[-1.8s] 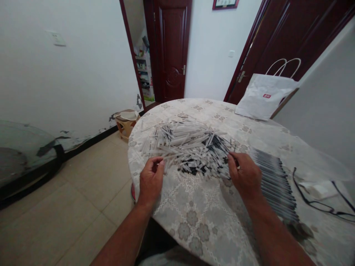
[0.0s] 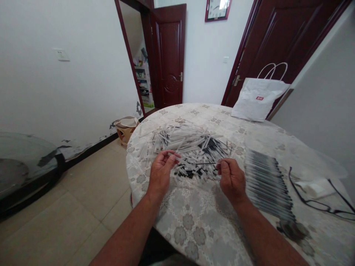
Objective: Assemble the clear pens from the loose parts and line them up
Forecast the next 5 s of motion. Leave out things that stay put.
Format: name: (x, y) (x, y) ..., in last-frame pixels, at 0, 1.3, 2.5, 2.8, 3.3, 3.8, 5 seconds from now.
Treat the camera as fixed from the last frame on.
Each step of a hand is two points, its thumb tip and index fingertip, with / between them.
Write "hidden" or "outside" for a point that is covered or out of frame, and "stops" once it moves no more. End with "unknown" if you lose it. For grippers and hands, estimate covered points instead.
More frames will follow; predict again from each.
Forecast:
clear pen barrel: (174, 155) (178, 171) (187, 166) (187, 168) (189, 172) (175, 160) (173, 161)
left hand: (174, 155)/(174, 153) (190, 170)/(191, 167) (191, 171)/(190, 165) (188, 164)/(189, 164) (188, 169)/(187, 169) (176, 158)/(176, 158) (177, 159)/(175, 159)
right hand: (223, 163)/(219, 164) (219, 164)/(216, 166) (209, 163)/(209, 160) (198, 175)/(198, 172) (202, 176)/(201, 173) (206, 176)/(204, 174) (199, 179)/(197, 180)

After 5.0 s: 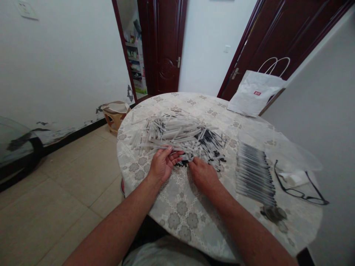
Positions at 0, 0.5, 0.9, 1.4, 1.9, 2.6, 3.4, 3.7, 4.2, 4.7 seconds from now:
clear pen barrel: (170, 151) (176, 152) (179, 152) (180, 152) (180, 153) (182, 156) (181, 155) (181, 156) (182, 156) (186, 155)
left hand: (173, 148)/(171, 148) (181, 152)/(177, 151) (183, 153)/(179, 151) (183, 153)/(180, 152) (185, 154)/(182, 153) (187, 157)/(185, 156) (187, 157)/(186, 157) (186, 157)/(185, 157) (187, 157)/(186, 156) (184, 155)/(183, 154)
right hand: (193, 169)/(192, 170) (202, 158)/(200, 155) (195, 160)/(195, 157) (195, 160)/(195, 158) (195, 161)/(195, 159) (198, 159)/(195, 167) (197, 163)/(196, 163) (198, 162)/(197, 162) (197, 163)/(196, 163) (202, 158)/(201, 169)

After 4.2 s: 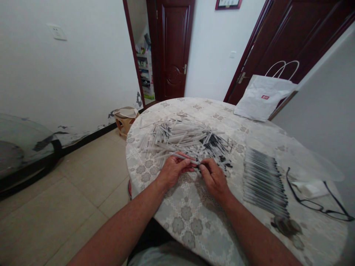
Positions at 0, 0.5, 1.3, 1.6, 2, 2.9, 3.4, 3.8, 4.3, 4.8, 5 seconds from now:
clear pen barrel: (187, 159) (190, 158) (188, 158) (194, 163) (215, 153) (217, 153) (205, 156) (197, 160) (195, 161) stops
left hand: (191, 161)/(190, 160) (189, 158)/(188, 157) (189, 160)/(186, 156) (189, 158)/(187, 157) (195, 173)/(199, 171) (198, 177)/(198, 177) (184, 153)/(183, 150) (180, 151)/(181, 146) (183, 153)/(184, 151) (187, 156)/(188, 155) (188, 156)/(189, 155)
right hand: (202, 166)/(200, 167) (207, 162)/(206, 173) (202, 166)/(200, 164) (209, 171)/(207, 170) (226, 163)/(222, 161) (227, 162)/(224, 161) (221, 166)/(218, 164) (212, 170)/(209, 167) (209, 171)/(206, 167) (204, 173)/(200, 168) (205, 172)/(201, 169)

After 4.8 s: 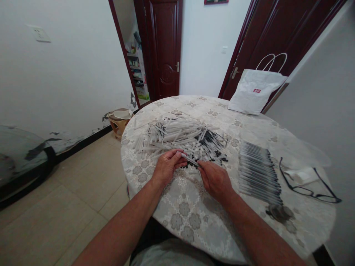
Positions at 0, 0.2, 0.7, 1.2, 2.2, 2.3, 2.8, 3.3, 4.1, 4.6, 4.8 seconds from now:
clear pen barrel: (190, 160) (190, 160) (192, 163) (257, 177) (252, 182) hidden hidden hidden hidden hidden hidden
clear pen barrel: hidden hidden hidden hidden hidden hidden hidden (156, 156) (179, 152) (174, 150) (175, 151)
left hand: (182, 153)/(183, 152) (182, 154)/(184, 153) (190, 162)/(190, 158) (179, 152)/(178, 151) (160, 172)/(163, 168) (160, 172)/(163, 167) (155, 160)/(158, 157) (158, 162)/(159, 160) (187, 155)/(185, 155) (182, 153)/(180, 153) (182, 153)/(181, 153)
right hand: (200, 169)/(196, 165) (201, 168)/(197, 166) (197, 170)/(194, 168) (262, 180)/(258, 179) (252, 182)/(253, 185) (241, 179)/(243, 182) (196, 166)/(196, 166) (203, 162)/(202, 161) (213, 158)/(210, 155) (214, 154)/(213, 152) (210, 157)/(211, 155)

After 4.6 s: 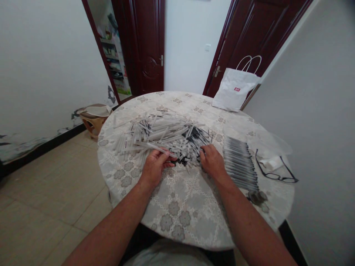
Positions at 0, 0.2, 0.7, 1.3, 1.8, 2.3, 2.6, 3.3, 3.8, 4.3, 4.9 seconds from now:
clear pen barrel: (161, 149) (162, 150) (162, 150) (157, 149) (158, 149) (170, 156) (174, 164) (159, 151) (158, 150) (159, 153) (167, 154)
black ink refill: hidden hidden (196, 144) (188, 151) (186, 152) hidden hidden hidden hidden hidden hidden
left hand: (170, 153)/(168, 152) (170, 153)/(168, 152) (169, 152)/(166, 151) (166, 150)/(163, 150) (166, 150)/(163, 150) (174, 157)/(173, 158) (179, 166)/(179, 166) (161, 148)/(160, 149) (161, 148)/(160, 148) (164, 149)/(163, 150) (173, 155)/(171, 154)
right hand: (201, 151)/(200, 149) (197, 154)/(198, 152) (204, 150)/(203, 152) (206, 154)/(200, 152) (201, 155)/(196, 154) (185, 167)/(182, 161) (182, 176)/(182, 170) (194, 158)/(192, 155) (186, 166)/(186, 165) (186, 161)/(185, 162) (187, 159)/(186, 157)

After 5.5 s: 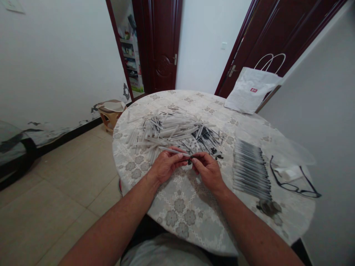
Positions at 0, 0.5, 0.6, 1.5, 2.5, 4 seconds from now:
clear pen barrel: (177, 152) (178, 153) (178, 153) (179, 155) (178, 155) (204, 139)
left hand: (184, 155)/(183, 153) (185, 156)/(183, 153) (185, 155)/(183, 153) (187, 158)/(184, 155) (187, 158)/(186, 156) (186, 165)/(188, 162)
right hand: (193, 159)/(193, 158) (194, 161)/(193, 158) (195, 161)/(193, 158) (197, 159)/(194, 165) (195, 162)/(194, 161) (211, 151)/(209, 148)

